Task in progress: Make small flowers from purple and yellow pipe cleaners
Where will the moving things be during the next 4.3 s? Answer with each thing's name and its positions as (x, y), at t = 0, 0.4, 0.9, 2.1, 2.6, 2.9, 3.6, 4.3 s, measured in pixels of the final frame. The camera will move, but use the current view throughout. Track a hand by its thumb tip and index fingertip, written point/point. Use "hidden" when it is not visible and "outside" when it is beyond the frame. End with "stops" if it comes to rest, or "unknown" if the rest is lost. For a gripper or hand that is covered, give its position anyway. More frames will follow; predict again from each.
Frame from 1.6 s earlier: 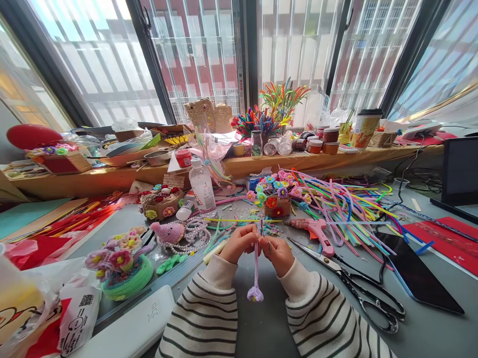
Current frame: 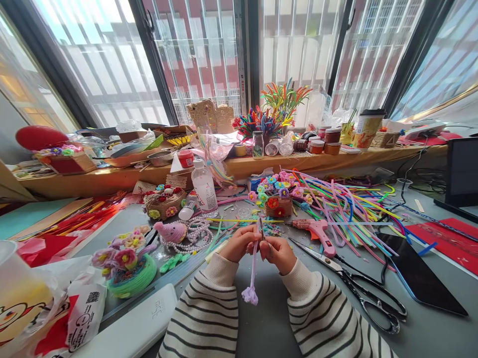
purple pipe cleaner flower: (253, 271) (236, 271) (230, 262) (255, 264) (267, 249) (258, 254) (250, 258) (248, 259)
left hand: (260, 236)/(253, 241) (256, 238)/(249, 244) (252, 234)/(242, 241) (254, 229)/(249, 237) (251, 224)/(252, 234) (254, 223)/(259, 229) (259, 229)/(254, 240) (257, 227)/(254, 238)

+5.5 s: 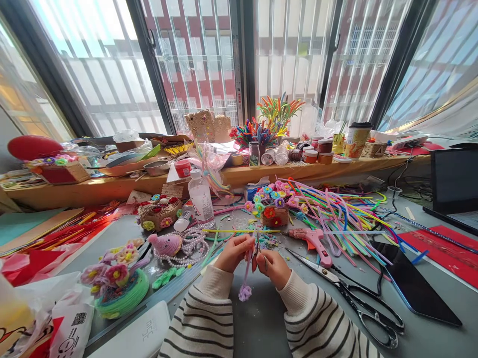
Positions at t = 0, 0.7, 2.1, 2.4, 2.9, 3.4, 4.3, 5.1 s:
purple pipe cleaner flower: (247, 271) (245, 275) (243, 274) (242, 274) (244, 274) (253, 270) (256, 263) (261, 259)
thin dark green wire stem: (258, 243) (258, 242) (259, 243) (258, 240) (260, 239) (264, 237) (261, 239) (266, 232)
left hand: (254, 239)/(252, 251) (257, 242)/(252, 253) (256, 242)/(251, 255) (255, 241)/(251, 254) (254, 240)/(249, 252) (251, 239)/(254, 240) (250, 236)/(246, 241) (248, 234)/(250, 236)
right hand: (257, 254)/(255, 273) (255, 253)/(258, 273) (257, 253)/(255, 272) (256, 253)/(257, 272) (255, 248)/(260, 268) (256, 246)/(257, 264) (251, 251)/(249, 261) (255, 243)/(254, 256)

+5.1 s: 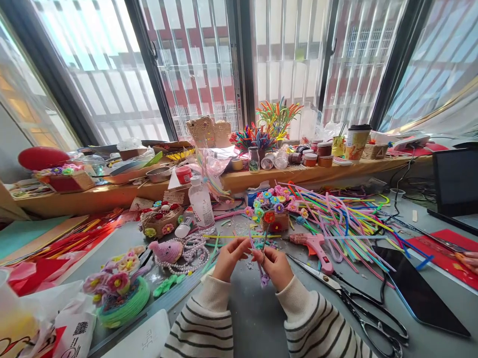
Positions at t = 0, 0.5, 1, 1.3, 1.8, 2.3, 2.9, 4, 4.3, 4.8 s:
purple pipe cleaner flower: (261, 266) (252, 263) (252, 276) (253, 273) (243, 270) (248, 272) (251, 271) (250, 273) (250, 273) (247, 278)
thin dark green wire stem: (266, 239) (271, 232) (271, 226) (269, 230) (259, 250) (259, 253) (258, 257) (259, 251) (259, 253) (258, 257)
left hand: (248, 241)/(250, 242) (249, 243)/(249, 245) (261, 257)/(257, 261) (259, 254)/(258, 259) (253, 245)/(252, 251) (257, 247)/(254, 254) (256, 246)/(254, 255) (256, 248)/(255, 258) (257, 248)/(255, 258) (256, 251)/(252, 261)
right hand: (254, 251)/(254, 263) (257, 242)/(256, 252) (260, 235)/(258, 239) (264, 234)/(263, 239) (260, 264)/(252, 279) (254, 265)/(257, 285) (251, 265)/(260, 284) (253, 263)/(257, 282) (254, 266)/(258, 284) (262, 270)/(254, 288)

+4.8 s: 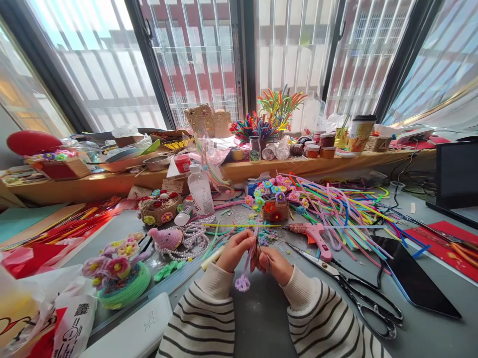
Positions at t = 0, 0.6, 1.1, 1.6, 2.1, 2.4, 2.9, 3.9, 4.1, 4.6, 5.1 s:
right hand: (262, 256)/(253, 273) (255, 253)/(257, 271) (263, 252)/(255, 272) (258, 254)/(256, 272) (252, 255)/(252, 270) (251, 255)/(250, 269) (256, 256)/(249, 272) (250, 255)/(260, 270) (252, 255)/(260, 273) (251, 255)/(263, 270) (256, 253)/(262, 273)

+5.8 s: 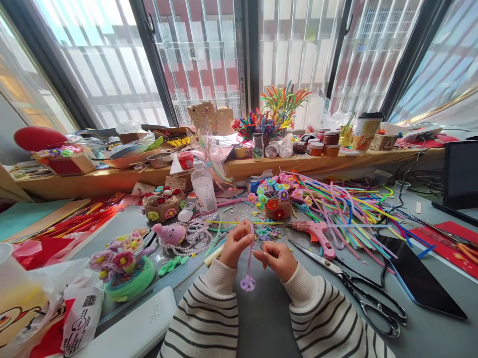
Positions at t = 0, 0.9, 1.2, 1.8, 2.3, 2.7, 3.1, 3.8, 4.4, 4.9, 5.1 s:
purple pipe cleaner flower: (249, 262) (252, 263) (251, 262) (251, 265) (254, 267) (258, 253) (255, 248) (248, 246) (253, 252) (251, 256) (249, 255)
thin dark green wire stem: (260, 240) (262, 236) (261, 238) (263, 236) (266, 233) (270, 230) (268, 231) (268, 231) (263, 233) (261, 237) (261, 239)
left hand: (254, 234)/(248, 243) (257, 237)/(251, 246) (256, 236)/(249, 245) (259, 239)/(251, 247) (262, 240)/(254, 249) (257, 230)/(260, 235) (260, 232)/(259, 235) (259, 230)/(258, 230) (261, 232)/(255, 236) (261, 233)/(253, 239) (261, 232)/(252, 240)
right hand: (254, 251)/(269, 266) (260, 247)/(265, 266) (255, 249)/(265, 266) (258, 245)/(266, 264) (262, 242)/(267, 262) (267, 237)/(266, 257) (268, 240)/(265, 261) (267, 242)/(263, 262) (261, 246)/(261, 264) (255, 251)/(261, 263) (254, 251)/(266, 264)

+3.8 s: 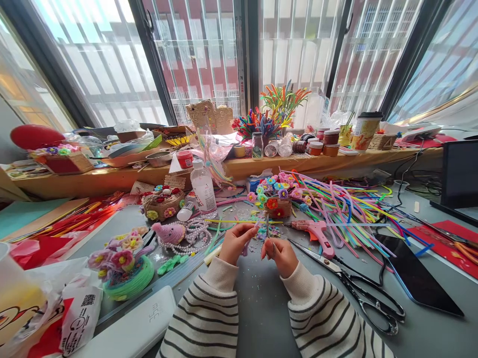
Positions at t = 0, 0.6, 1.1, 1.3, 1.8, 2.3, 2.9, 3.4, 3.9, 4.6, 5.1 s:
purple pipe cleaner flower: (247, 245) (252, 251) (251, 255) (249, 253) (248, 253) (250, 255) (249, 258) (252, 261) (247, 261) stops
thin dark green wire stem: (267, 230) (263, 232) (261, 236) (261, 237) (260, 239) (260, 241) (261, 241) (261, 236) stops
left hand: (259, 229)/(257, 229) (260, 231)/(254, 235) (261, 232)/(253, 238) stops
right hand: (266, 241)/(262, 261) (261, 245)/(261, 262) (255, 250)/(261, 262) (253, 250)/(265, 263) (253, 249)/(265, 263) (252, 249)/(265, 263) (257, 252)/(254, 261) (256, 248)/(263, 264) (257, 251)/(259, 267) (259, 251)/(259, 267) (255, 249)/(264, 264)

